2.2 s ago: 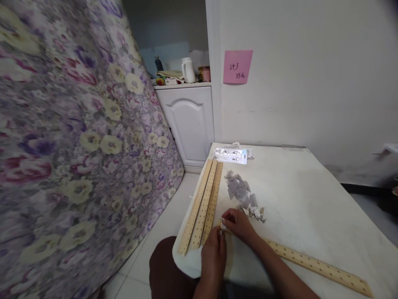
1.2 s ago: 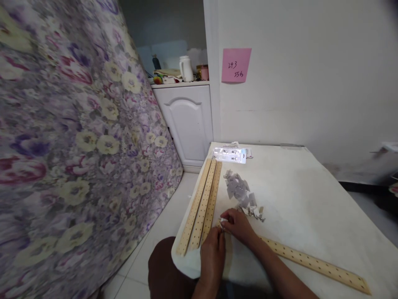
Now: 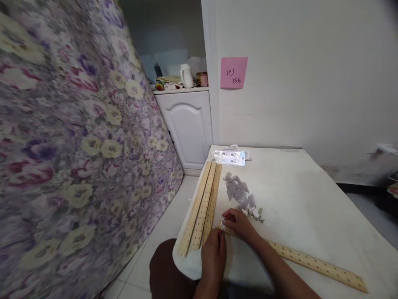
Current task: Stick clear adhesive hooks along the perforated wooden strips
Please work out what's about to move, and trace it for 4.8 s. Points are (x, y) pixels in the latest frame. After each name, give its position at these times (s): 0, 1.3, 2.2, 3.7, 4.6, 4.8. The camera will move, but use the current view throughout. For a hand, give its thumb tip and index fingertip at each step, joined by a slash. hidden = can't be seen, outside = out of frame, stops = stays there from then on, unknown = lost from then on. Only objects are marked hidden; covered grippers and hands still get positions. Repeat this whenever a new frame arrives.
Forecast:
clear adhesive hook with white backing: (223, 223) (226, 209) stops
clear adhesive hook with white backing: hidden hidden (266, 221) (253, 237) (250, 246) (245, 239)
left hand: (223, 236)/(225, 238) (224, 238)/(222, 233) (224, 238)/(222, 232) (256, 244)/(252, 233) (250, 251)/(250, 239) (243, 243)/(243, 233)
right hand: (224, 222)/(223, 217) (286, 252)/(284, 248) (270, 226)/(268, 225) (265, 244)/(264, 245) (252, 246)/(252, 244) (249, 237)/(248, 236)

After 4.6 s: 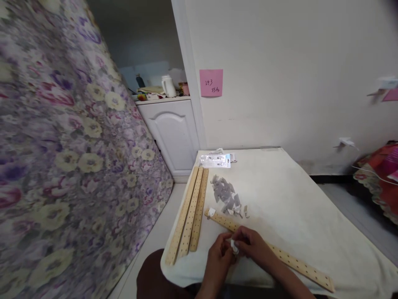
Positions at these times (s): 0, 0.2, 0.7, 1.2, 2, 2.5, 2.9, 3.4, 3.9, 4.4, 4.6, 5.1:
clear adhesive hook with white backing: (234, 245) (230, 239) (224, 220) stops
left hand: (234, 249)/(234, 238) (227, 243)/(228, 233) (220, 242)/(224, 230) (220, 245)/(222, 228) (219, 239)/(222, 225) stops
right hand: (236, 244)/(236, 242) (234, 236)/(232, 235) (228, 217)/(227, 218) (229, 217)/(227, 219) (229, 217)/(227, 219) (229, 217)/(227, 219) (229, 217)/(228, 220) (228, 220)/(227, 218) stops

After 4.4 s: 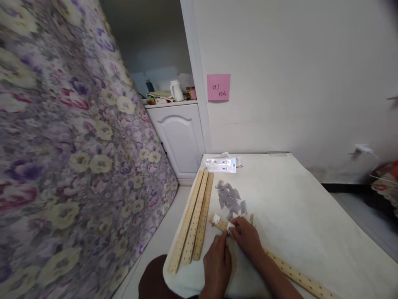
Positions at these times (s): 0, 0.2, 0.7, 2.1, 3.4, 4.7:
perforated wooden strip: (271, 257) (271, 257) (271, 257) (271, 257) (268, 255) (258, 253)
right hand: (233, 228)/(232, 226) (234, 227)/(233, 226) (233, 230)/(232, 225) (233, 228)/(233, 226) (263, 257)/(261, 248) (256, 225)/(256, 223)

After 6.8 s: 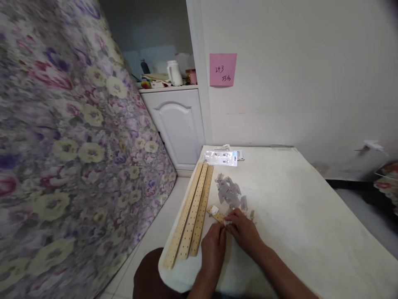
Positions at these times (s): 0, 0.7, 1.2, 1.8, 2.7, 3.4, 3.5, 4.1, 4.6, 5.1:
clear adhesive hook with white backing: (252, 215) (252, 215) (252, 215) (255, 215) (259, 222) (263, 262) (261, 260) (250, 239) (247, 235) (248, 236)
left hand: (224, 229)/(227, 228) (224, 230)/(228, 229) (225, 230)/(227, 229) (225, 231)/(224, 226) (227, 247)/(225, 241) (260, 257)/(256, 259) (258, 257)/(255, 258) (247, 246)/(248, 242) (243, 247)/(245, 241) (244, 248)/(246, 242)
right hand: (231, 225)/(225, 221) (231, 225)/(224, 219) (233, 224)/(227, 218) (257, 220)/(255, 210) (260, 222)/(261, 225) (262, 259)/(261, 256) (263, 262)/(260, 251) (253, 243)/(247, 234) (251, 239)/(246, 231) (251, 239)/(246, 233)

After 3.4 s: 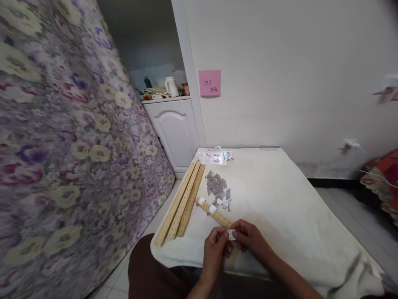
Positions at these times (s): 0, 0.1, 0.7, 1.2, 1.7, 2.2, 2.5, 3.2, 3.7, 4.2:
clear adhesive hook with white backing: (232, 235) (231, 234) (226, 221) stops
left hand: (229, 231)/(228, 235) (228, 231)/(227, 234) (223, 225)/(225, 223) (221, 228)/(222, 222) (221, 229)/(223, 223) (220, 229)/(223, 225) (220, 228)/(223, 225) (220, 229)/(223, 225) (221, 228)/(224, 224) (222, 228)/(223, 219)
right hand: (232, 233)/(233, 232) (233, 235)/(232, 229) (229, 224)/(225, 218) stops

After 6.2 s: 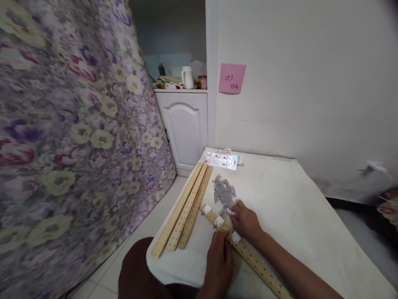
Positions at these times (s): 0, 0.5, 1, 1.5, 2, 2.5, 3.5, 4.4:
clear adhesive hook with white backing: (231, 212) (264, 227) (278, 232) (272, 259) (261, 261) (263, 275) (256, 253) (257, 256)
clear adhesive hook with metal prong: (229, 213) (256, 225) (262, 227) stops
left hand: (228, 247)/(232, 237) (228, 245)/(231, 237) (228, 244)/(231, 236) (271, 263)/(268, 261) (261, 261)/(255, 264) (263, 272)/(258, 275) (249, 274)/(250, 273) (251, 269)/(253, 269)
right hand: (233, 216)/(232, 213) (262, 228)/(260, 229) (279, 228)/(275, 231) (273, 262)/(268, 253) (273, 264)/(267, 264) (267, 267)/(265, 264) (259, 250)/(259, 249) (259, 254)/(259, 253)

